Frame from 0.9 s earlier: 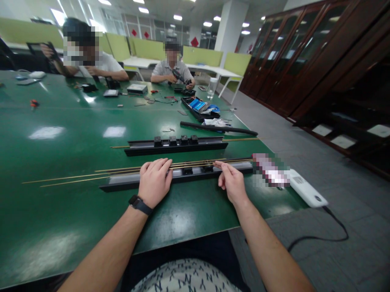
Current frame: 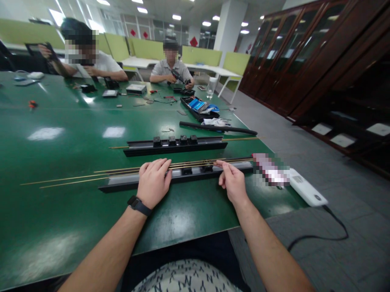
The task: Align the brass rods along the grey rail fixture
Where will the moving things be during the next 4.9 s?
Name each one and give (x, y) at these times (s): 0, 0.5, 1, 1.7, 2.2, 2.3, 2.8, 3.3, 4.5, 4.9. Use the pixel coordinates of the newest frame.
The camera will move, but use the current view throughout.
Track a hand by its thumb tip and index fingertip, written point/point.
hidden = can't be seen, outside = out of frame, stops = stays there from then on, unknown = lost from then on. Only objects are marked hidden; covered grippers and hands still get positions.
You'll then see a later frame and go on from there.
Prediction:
thin brass rod: (131, 174) (137, 173) (137, 173) (130, 174) (131, 174) (133, 173) (139, 173) stops
right hand: (224, 162)/(216, 162) (228, 161)/(221, 161) (229, 161)/(222, 161) (221, 163)/(214, 162) (223, 162)/(216, 162) (224, 162)/(217, 162) (230, 160)/(223, 161) (230, 160)/(223, 161) (261, 170)/(273, 166) (261, 169)/(274, 166)

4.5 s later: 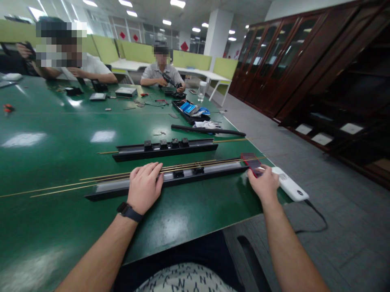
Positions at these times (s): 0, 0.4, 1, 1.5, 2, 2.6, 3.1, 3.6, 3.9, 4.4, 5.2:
thin brass rod: (126, 178) (126, 178) (126, 178) (126, 178) (126, 178) (126, 178) (126, 178) (127, 178) (127, 177) (137, 176) (128, 177)
right hand: (249, 170)/(260, 165) (249, 169)/(261, 165) (249, 169)/(260, 166) (248, 169)/(259, 167) (244, 168)/(245, 167) (212, 164)/(211, 163) (210, 164)/(209, 164) (213, 162)/(212, 164) (214, 162)/(211, 163) (220, 159)/(216, 162) (211, 163)/(207, 164)

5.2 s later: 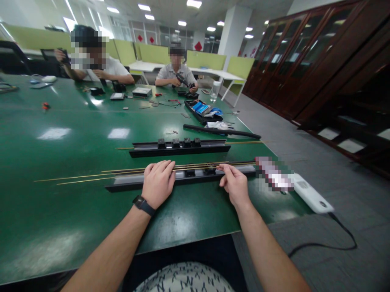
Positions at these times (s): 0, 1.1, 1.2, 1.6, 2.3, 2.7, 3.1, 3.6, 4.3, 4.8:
thin brass rod: (143, 173) (152, 172) (152, 173) (147, 173) (141, 174) (145, 174) (151, 173) stops
right hand: (224, 165)/(219, 165) (231, 162)/(227, 163) (232, 162)/(227, 164) (229, 163)/(224, 164) (223, 165)/(218, 165) (227, 163)/(222, 164) (232, 162)/(227, 163) stops

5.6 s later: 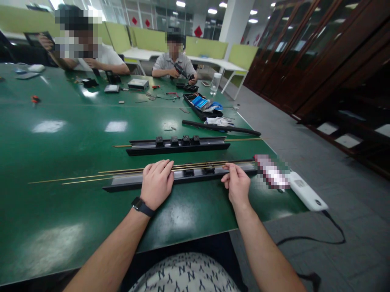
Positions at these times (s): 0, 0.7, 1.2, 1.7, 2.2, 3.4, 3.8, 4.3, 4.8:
thin brass rod: (149, 172) (148, 172) (148, 172) (149, 172) (150, 172) (148, 172) (153, 172) (140, 174) (151, 172)

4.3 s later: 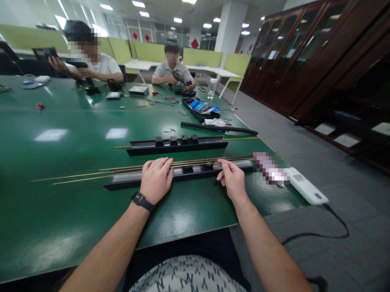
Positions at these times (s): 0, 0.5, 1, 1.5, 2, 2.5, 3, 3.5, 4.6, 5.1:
thin brass rod: (140, 171) (151, 170) (152, 170) (141, 171) (142, 172) (147, 171) (152, 170) (147, 171) (151, 171) (155, 170)
right hand: (222, 160)/(217, 161) (232, 158)/(226, 159) (231, 158)/(226, 159) (224, 160)/(219, 160) (224, 160)/(219, 160) (229, 159)/(223, 159) (232, 158)/(228, 159) (228, 159)/(223, 160) (232, 158)/(227, 159) (234, 157)/(229, 159)

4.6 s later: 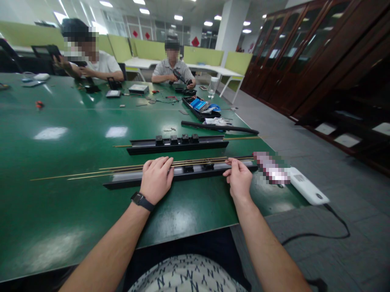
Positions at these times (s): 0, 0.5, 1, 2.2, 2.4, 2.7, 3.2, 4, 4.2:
thin brass rod: (151, 170) (155, 169) (158, 169) (141, 171) (143, 171) (150, 169) (161, 168) (169, 167) (168, 167)
right hand: (233, 158)/(228, 159) (235, 157)/(230, 159) (237, 157)/(233, 158) (223, 160)/(219, 160) (225, 159)/(220, 160) (231, 158)/(227, 159) (239, 157)/(235, 158) (243, 156)/(239, 158) (243, 157)/(239, 159)

